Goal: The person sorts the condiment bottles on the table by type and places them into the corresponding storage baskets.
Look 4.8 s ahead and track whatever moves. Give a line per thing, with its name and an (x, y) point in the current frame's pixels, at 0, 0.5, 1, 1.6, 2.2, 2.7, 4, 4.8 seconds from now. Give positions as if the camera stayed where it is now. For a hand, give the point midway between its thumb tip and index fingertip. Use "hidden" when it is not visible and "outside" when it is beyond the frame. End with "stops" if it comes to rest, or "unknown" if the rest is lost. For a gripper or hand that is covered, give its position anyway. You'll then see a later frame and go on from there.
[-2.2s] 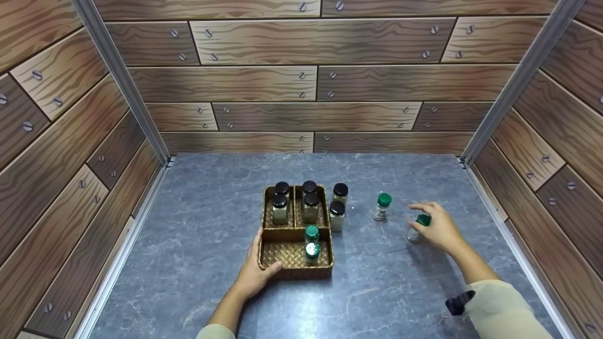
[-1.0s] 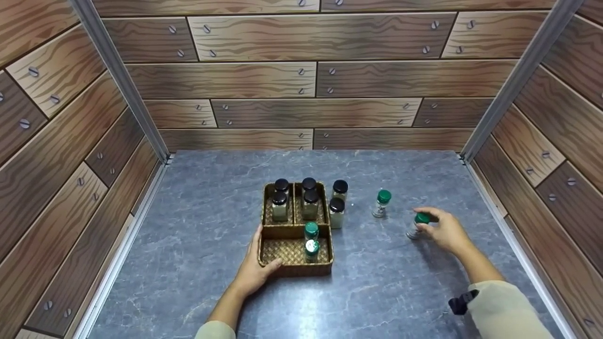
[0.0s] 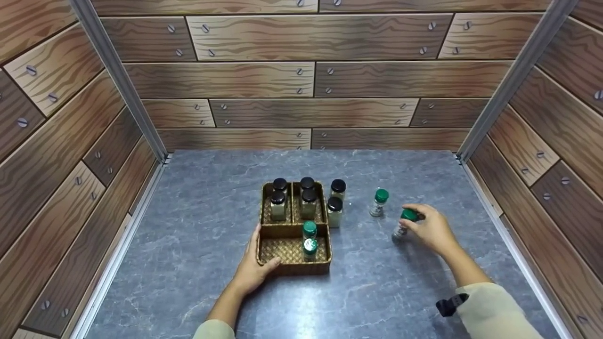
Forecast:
green-capped shaker bottle: (404, 224) (387, 220) (359, 214) (323, 209) (291, 213) (285, 224) (284, 235) (285, 236)
right hand: (407, 217) (390, 212) (362, 208) (326, 203) (295, 208) (289, 221) (288, 235) (297, 226)

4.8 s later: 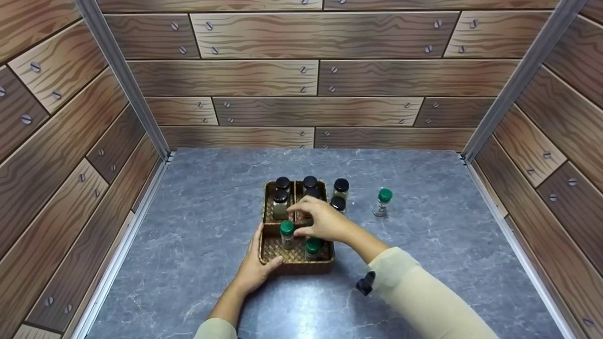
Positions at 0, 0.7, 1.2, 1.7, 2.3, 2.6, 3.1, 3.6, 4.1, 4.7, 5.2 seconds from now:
green-capped shaker bottle: (383, 202) (383, 202) (383, 202) (383, 202) (383, 202) (383, 202) (383, 203) (386, 204) (387, 203) (372, 204) (357, 206)
right hand: (300, 225) (347, 206) (379, 198) (389, 197) (388, 199) (388, 199) (388, 199) (391, 201) (391, 199) (375, 198) (360, 200)

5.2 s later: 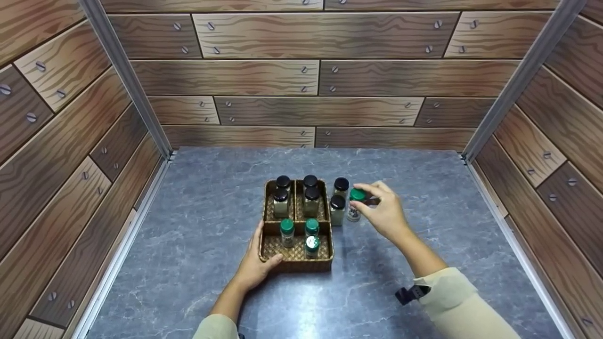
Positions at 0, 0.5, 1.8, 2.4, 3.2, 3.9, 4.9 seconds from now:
green-capped shaker bottle: (355, 204) (335, 212) (287, 235) (286, 242) stops
right hand: (359, 199) (340, 205) (293, 230) (291, 240) (290, 244) (291, 245) (300, 232)

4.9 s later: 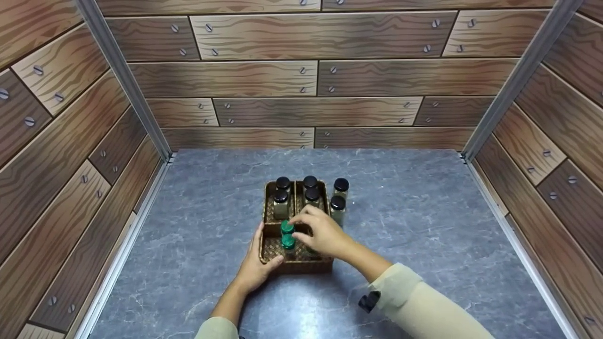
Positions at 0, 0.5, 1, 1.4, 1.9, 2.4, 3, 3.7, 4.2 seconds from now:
right hand: (300, 233) (325, 214) (339, 205) (338, 206) (338, 207) (339, 207) (339, 208) (344, 208) (342, 198)

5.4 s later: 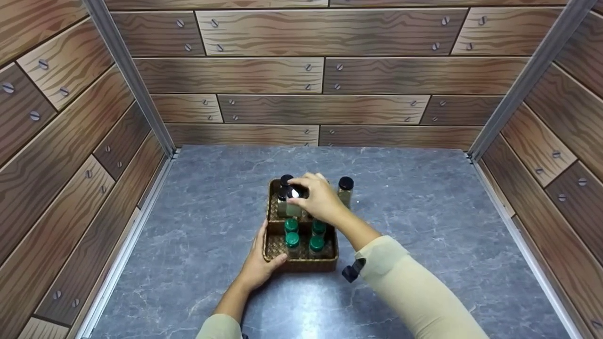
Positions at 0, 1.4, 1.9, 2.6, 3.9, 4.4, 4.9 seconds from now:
black-capped jar of pale spice: (294, 202) (285, 208) stops
right hand: (297, 195) (287, 210) (287, 212) (290, 211) (338, 186) (345, 186) (347, 188)

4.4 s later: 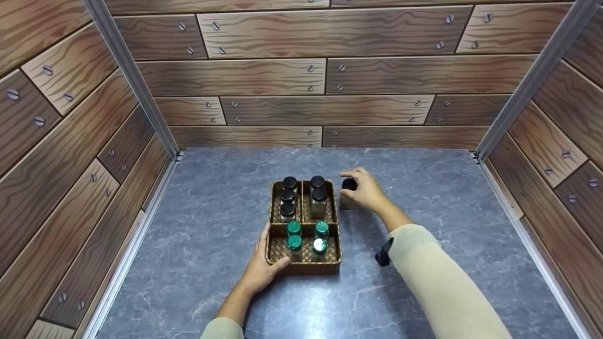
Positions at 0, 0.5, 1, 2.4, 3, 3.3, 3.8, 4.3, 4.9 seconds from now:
black-capped jar of brownish spice: (348, 193) (348, 193) (348, 194) (351, 199) (353, 204) (347, 201) (331, 203) (321, 207) (320, 210)
right hand: (348, 188) (350, 190) (350, 190) (355, 196) (354, 198) (348, 197) (333, 199) (323, 204) (321, 210)

